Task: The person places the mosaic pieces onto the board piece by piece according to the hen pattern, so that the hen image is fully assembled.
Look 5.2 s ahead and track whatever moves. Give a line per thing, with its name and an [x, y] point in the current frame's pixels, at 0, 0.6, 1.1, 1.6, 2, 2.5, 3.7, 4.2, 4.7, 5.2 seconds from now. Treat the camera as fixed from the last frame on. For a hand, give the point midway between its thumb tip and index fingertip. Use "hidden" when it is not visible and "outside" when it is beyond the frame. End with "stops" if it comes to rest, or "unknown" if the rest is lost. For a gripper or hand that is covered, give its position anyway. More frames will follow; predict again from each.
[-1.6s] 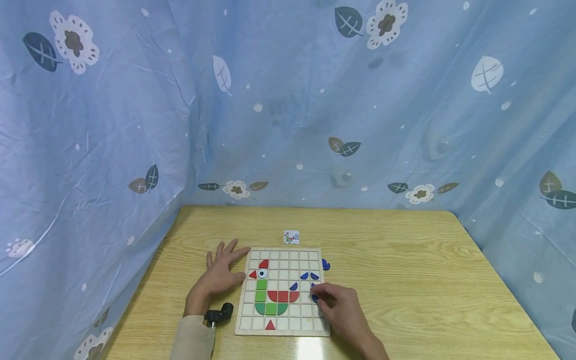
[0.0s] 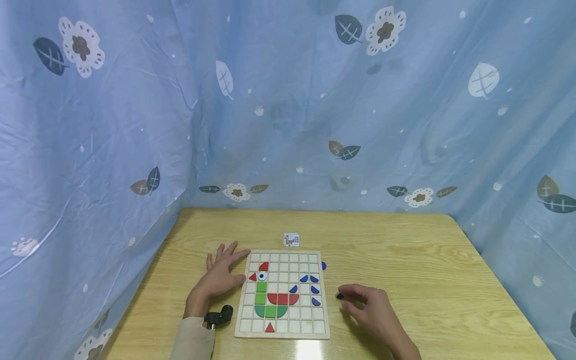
blue semicircle mosaic piece: [340, 296] [341, 297] [340, 295] [313, 288] hidden hidden [305, 290] stops
blue semicircle mosaic piece: [323, 265] [323, 265] [323, 265] [323, 265] [323, 265] [323, 265] [324, 268] [334, 281] [335, 286] [338, 291]
right hand: [342, 298] [340, 301] [338, 299] [311, 289] [302, 292] [302, 293] [324, 273] [332, 283] [333, 285] [337, 294]

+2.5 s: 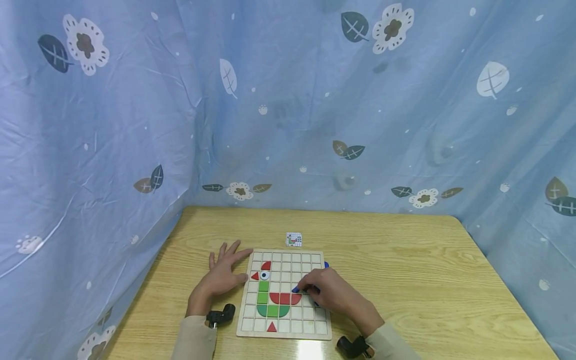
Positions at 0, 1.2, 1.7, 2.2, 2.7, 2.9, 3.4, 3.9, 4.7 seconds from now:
blue semicircle mosaic piece: [327, 264] [327, 268] [336, 282] [338, 287] [341, 291] [339, 290] [318, 294] [307, 301] [307, 302]
right hand: [304, 293] [327, 273] [335, 283] [336, 285] [340, 294] [337, 295] [319, 297] [303, 305] [303, 306]

